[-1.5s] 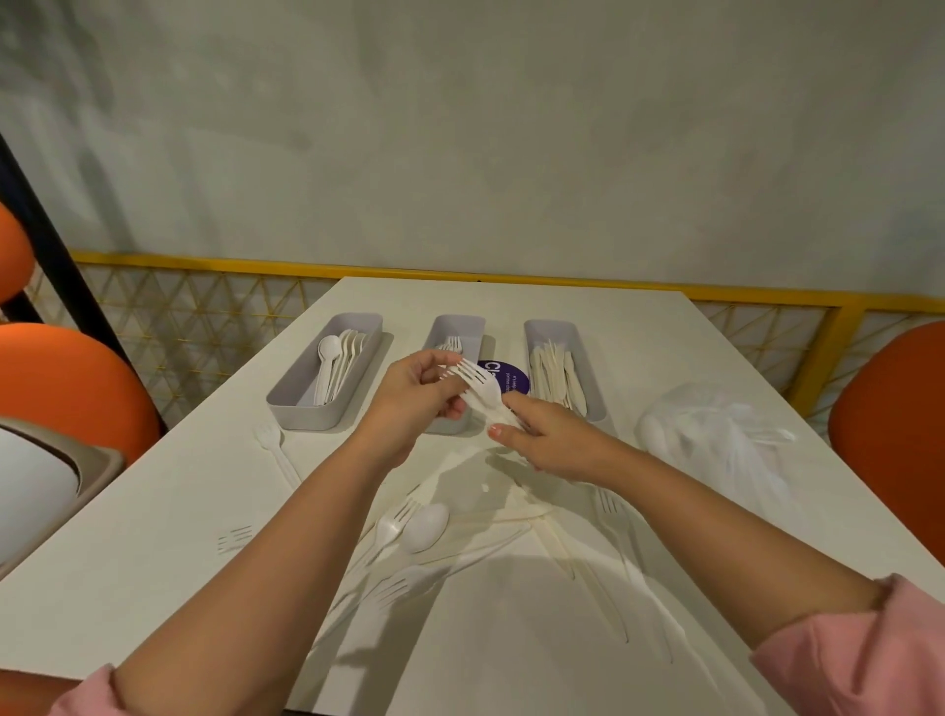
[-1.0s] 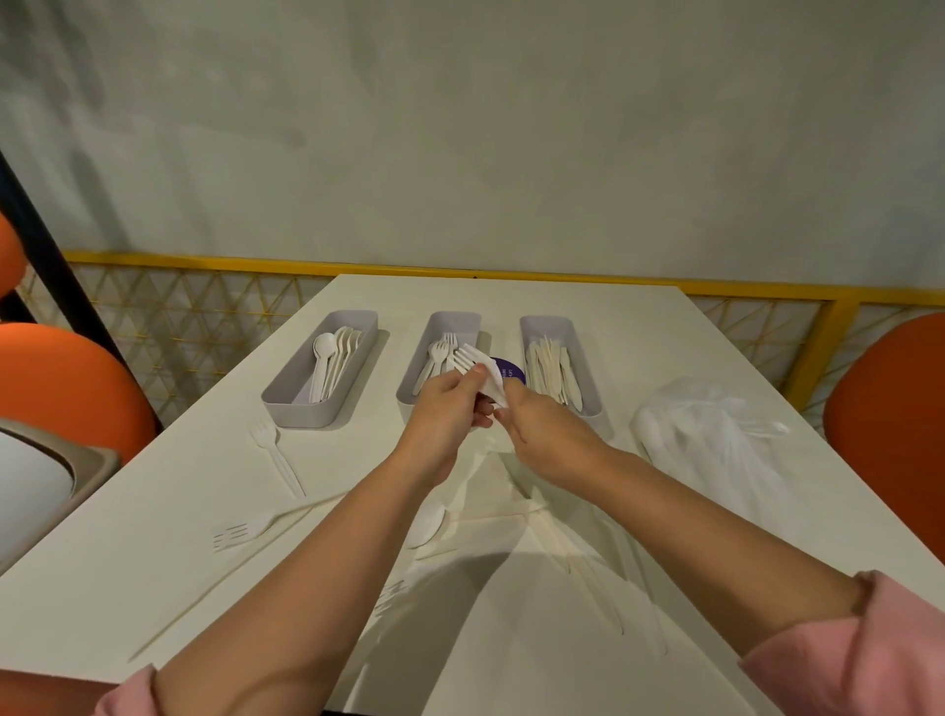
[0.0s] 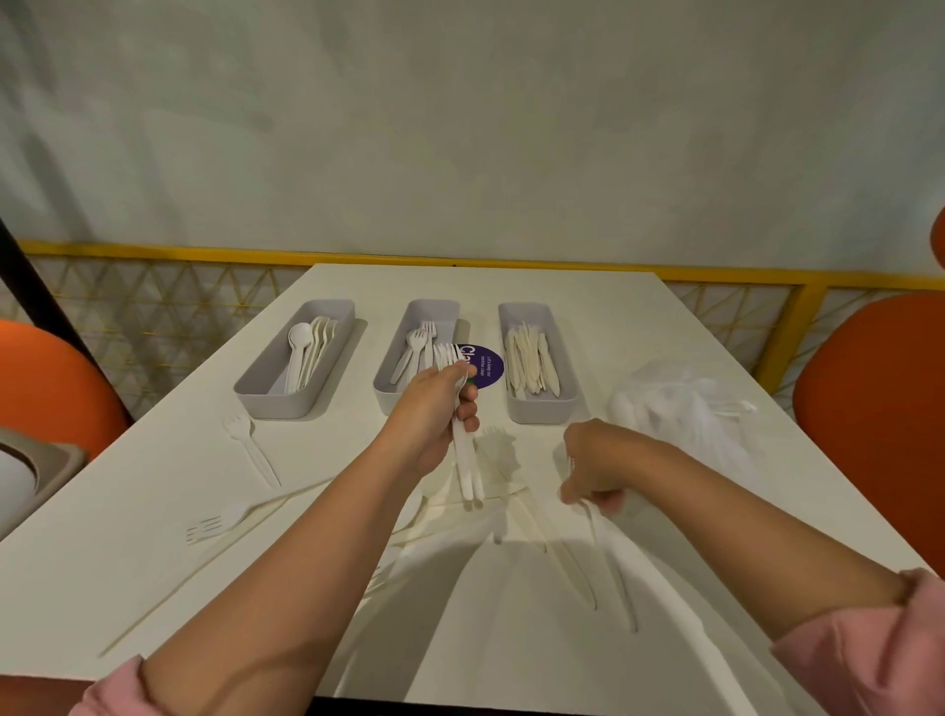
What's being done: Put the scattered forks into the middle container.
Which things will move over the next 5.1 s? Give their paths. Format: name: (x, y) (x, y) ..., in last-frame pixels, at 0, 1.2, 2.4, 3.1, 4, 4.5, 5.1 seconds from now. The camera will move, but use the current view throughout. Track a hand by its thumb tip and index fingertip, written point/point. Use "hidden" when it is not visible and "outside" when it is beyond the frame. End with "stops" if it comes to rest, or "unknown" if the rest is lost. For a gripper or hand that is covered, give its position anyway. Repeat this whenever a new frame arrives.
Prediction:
bunch of white plastic forks: (459, 421) (370, 428) (312, 422) (362, 404) (407, 322) (403, 336) (426, 345)
white plastic fork: (596, 528) (368, 441) hidden hidden hidden hidden hidden
white plastic fork: (330, 556) (330, 556) (358, 458) (374, 418) hidden hidden hidden
left hand: (467, 367)/(478, 372) (371, 356)/(401, 376) (342, 376)/(359, 394) (389, 355)/(391, 363) (421, 331)/(426, 345) (403, 337)/(415, 343) (420, 339)/(425, 351)
right hand: (565, 494)/(582, 479) (379, 353)/(378, 332) (383, 394)/(368, 398) (385, 340)/(393, 318) (409, 351)/(396, 358) (429, 363)/(437, 339) (428, 371)/(434, 356)

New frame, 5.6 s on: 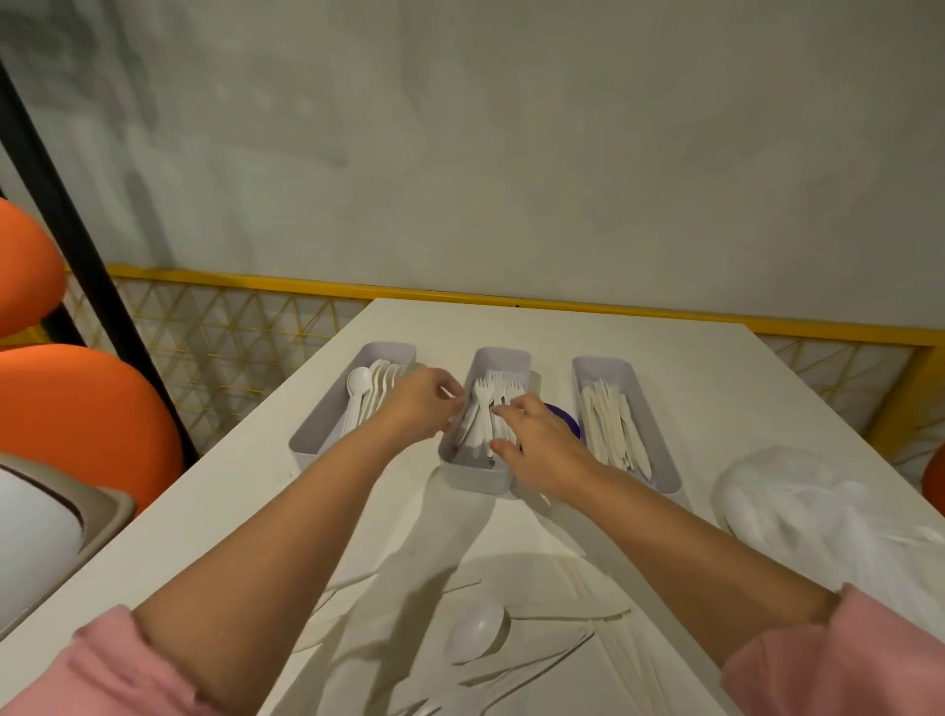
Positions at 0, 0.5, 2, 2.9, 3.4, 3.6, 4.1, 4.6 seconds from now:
white plastic spoon: (458, 650) (458, 650) (483, 454) (354, 405) (342, 406) (342, 406) hidden hidden
white plastic fork: (294, 500) (294, 500) (294, 500) hidden hidden hidden (276, 512) (232, 468)
white plastic fork: (337, 586) (337, 586) (337, 586) (337, 586) (337, 586) (337, 586) (303, 601) (334, 482)
left hand: (455, 399)/(460, 395) (333, 487)/(329, 492) (402, 494)/(424, 515) (344, 411)/(346, 407) (317, 394)/(319, 413) (275, 435)/(266, 443) (295, 481)/(262, 490) (238, 409)/(255, 413)
right hand: (492, 435)/(492, 402) (413, 509)/(404, 500) (541, 406)/(522, 402) (375, 470)/(361, 425) (373, 467)/(355, 426) (361, 467)/(345, 444) (348, 568)/(354, 568) (373, 485)/(376, 497)

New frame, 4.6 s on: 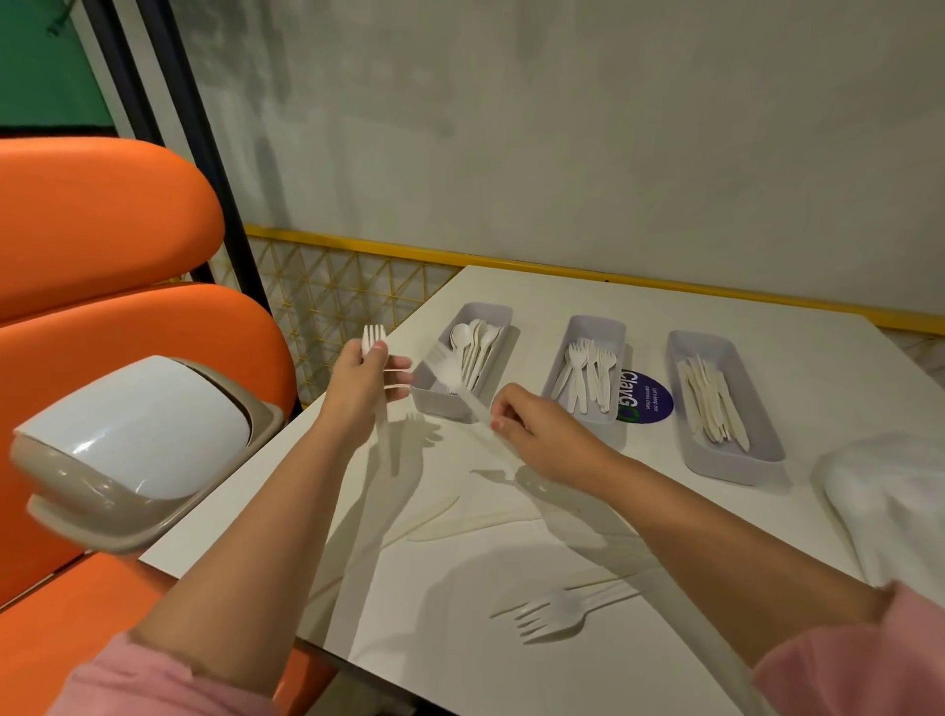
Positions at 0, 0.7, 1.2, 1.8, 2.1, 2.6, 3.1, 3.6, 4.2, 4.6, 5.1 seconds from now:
white plastic fork: (378, 387) (484, 395) (503, 426) (513, 425) (499, 413) (552, 426) (555, 380) (607, 367) (588, 367) (591, 375) (591, 375)
white plastic fork: (472, 402) (493, 408) (510, 439) (519, 434) (504, 423) (556, 434) (557, 384) (609, 369) (589, 368) (594, 376) (594, 376)
white plastic fork: (586, 602) (586, 602) (586, 602) (616, 553) (605, 504) (558, 389) (558, 381) (611, 366) (592, 366) (598, 375) (598, 375)
left hand: (379, 341)/(392, 346) (470, 347)/(489, 354) (485, 375)/(503, 372) (511, 373)/(518, 373) (485, 350)/(502, 365) (538, 342)/(553, 370) (538, 357)/(550, 347) (537, 384)/(543, 368) (535, 386)/(551, 371) (535, 383)/(543, 365) (450, 458)/(452, 463)
right hand: (492, 415)/(496, 425) (522, 429)/(504, 400) (584, 545)/(577, 538) (633, 544)/(634, 550) (608, 496)/(606, 500) (581, 403)/(573, 402) (567, 397)/(543, 359) (622, 390)/(606, 378) (591, 401)/(594, 372) (595, 402)/(600, 357) (531, 463)/(521, 461)

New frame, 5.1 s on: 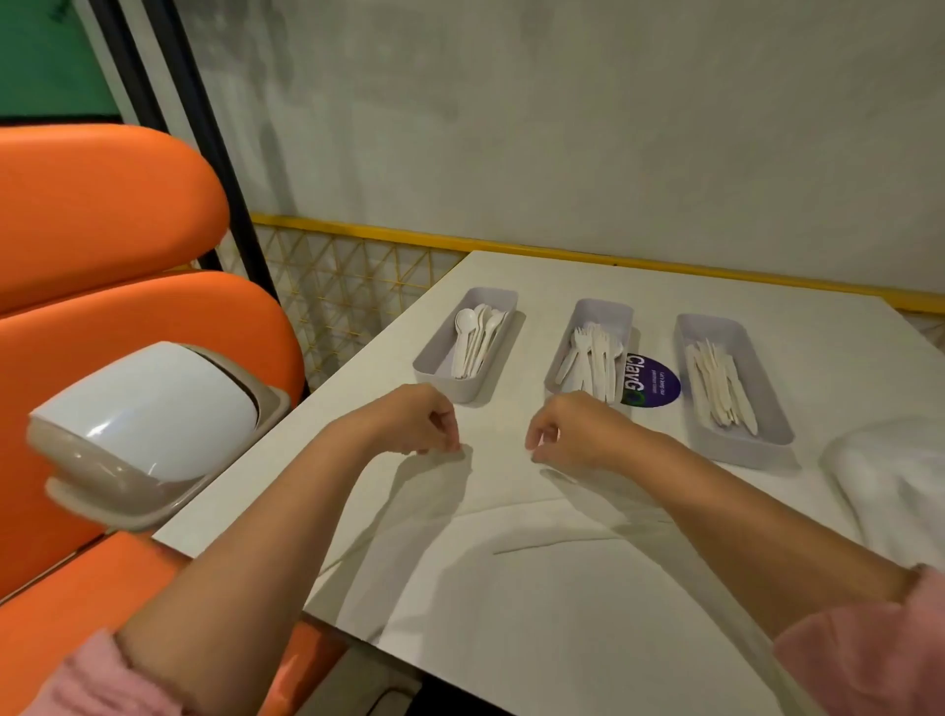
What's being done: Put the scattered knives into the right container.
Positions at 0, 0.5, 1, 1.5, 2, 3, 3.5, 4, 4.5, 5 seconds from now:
cream plastic knife: (391, 527) (386, 522) (420, 475) (521, 440) (569, 418) (586, 403) (513, 413) (507, 403) (521, 407) (537, 403)
cream plastic knife: (509, 503) (509, 503) (499, 498) (546, 474) (638, 470) (607, 423) (510, 438) (499, 422) (510, 427) (535, 423)
cream plastic knife: (569, 540) (569, 540) (569, 540) (569, 540) (569, 540) (569, 540) (569, 540) (577, 522) (582, 527) (644, 385)
left hand: (453, 442)/(455, 447) (405, 521)/(397, 508) (441, 461)/(440, 464) (540, 415)/(552, 436) (572, 429)/(582, 418) (596, 352)/(631, 352) (543, 355)/(551, 373) (520, 355)/(542, 368) (533, 361)/(555, 377) (549, 337)/(568, 360)
right hand: (534, 447)/(524, 445) (546, 497)/(534, 480) (556, 464)/(551, 470) (577, 407)/(571, 390) (588, 381)/(582, 402) (614, 311)/(586, 327) (627, 525)/(618, 505) (580, 519)/(564, 511) (584, 521)/(599, 519) (644, 418)/(637, 405)

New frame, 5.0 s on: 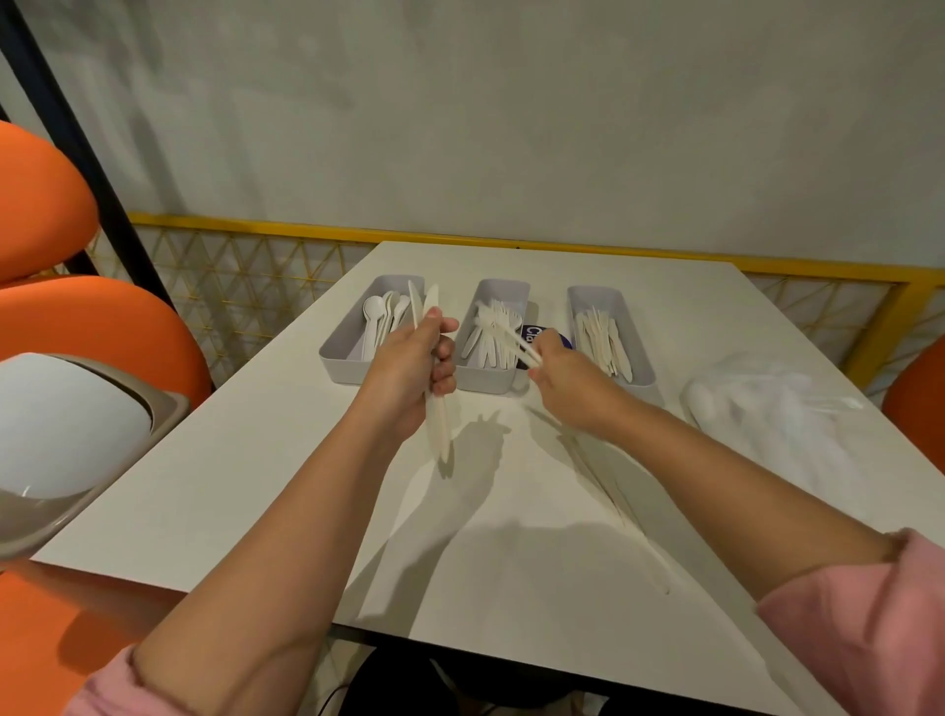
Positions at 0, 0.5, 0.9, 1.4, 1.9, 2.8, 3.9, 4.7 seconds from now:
cream plastic knife: (433, 369) (513, 363) (502, 373) (504, 380) (496, 383) (516, 391) (621, 327) (608, 339)
cream plastic knife: (431, 387) (516, 382) (506, 383) (509, 390) (500, 394) (519, 398) (622, 328) (611, 342)
cream plastic knife: (517, 340) (531, 356) (511, 380) (514, 388) (505, 391) (523, 398) (625, 328) (613, 340)
cream plastic knife: (638, 539) (638, 539) (638, 539) (659, 521) (656, 504) (578, 440) (628, 331) (616, 343)
cream plastic knife: (586, 469) (586, 469) (586, 469) (586, 469) (586, 469) (573, 433) (626, 332) (614, 346)
left hand: (438, 308)/(457, 327) (523, 314)/(545, 330) (504, 339)/(508, 344) (511, 337)/(518, 345) (503, 341)/(511, 349) (520, 353)/(529, 360) (599, 351)/(585, 334) (592, 348)/(584, 329)
right hand: (529, 373)/(524, 363) (519, 362)/(502, 355) (602, 467)/(625, 466) (611, 479)/(619, 469) (611, 456)/(617, 460) (580, 445)/(577, 430) (616, 313)/(603, 316) (619, 320)/(620, 297)

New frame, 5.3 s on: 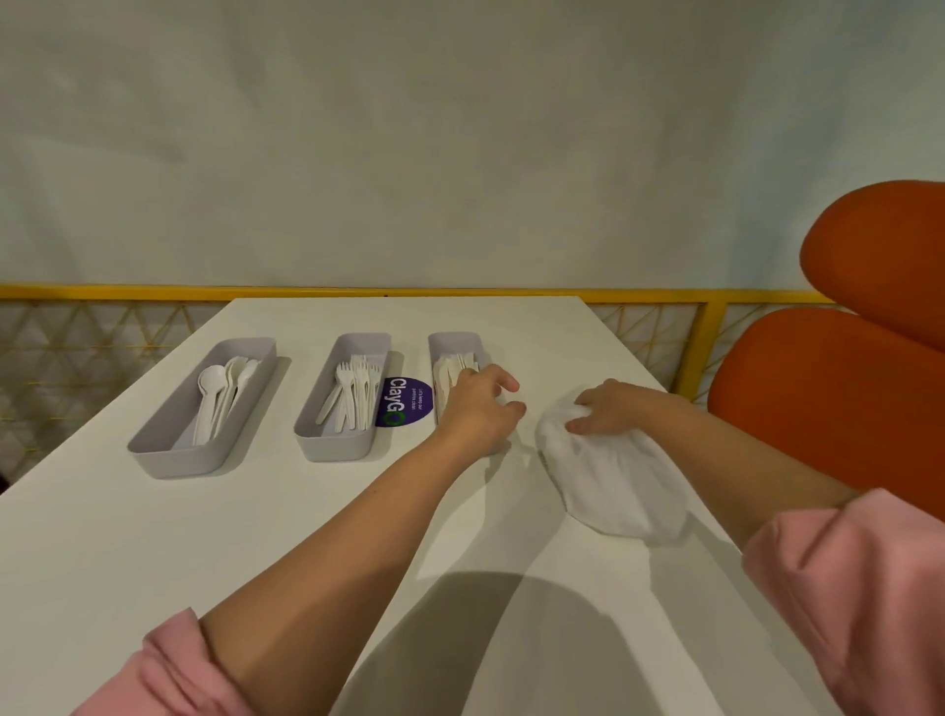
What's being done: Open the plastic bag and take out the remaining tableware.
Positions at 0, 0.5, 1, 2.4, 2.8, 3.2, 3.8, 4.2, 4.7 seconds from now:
white plastic bag: (613, 469) (570, 575) (447, 682) (312, 546) (304, 534) (294, 539) (286, 531) (265, 511) (242, 550)
left hand: (520, 397)/(514, 381) (588, 512)/(566, 473) (433, 584)/(466, 538) (312, 445)/(309, 454) (315, 481)/(290, 484) (326, 430)/(326, 426) (275, 386)/(272, 350) (276, 376)/(274, 367) (252, 338)/(262, 337)
right hand: (564, 421)/(579, 395) (565, 484)/(578, 473) (465, 528)/(415, 530) (315, 508)/(288, 478) (344, 449)/(333, 407) (322, 404)/(337, 324) (307, 437)/(295, 437) (344, 361)/(334, 389) (240, 397)/(249, 386)

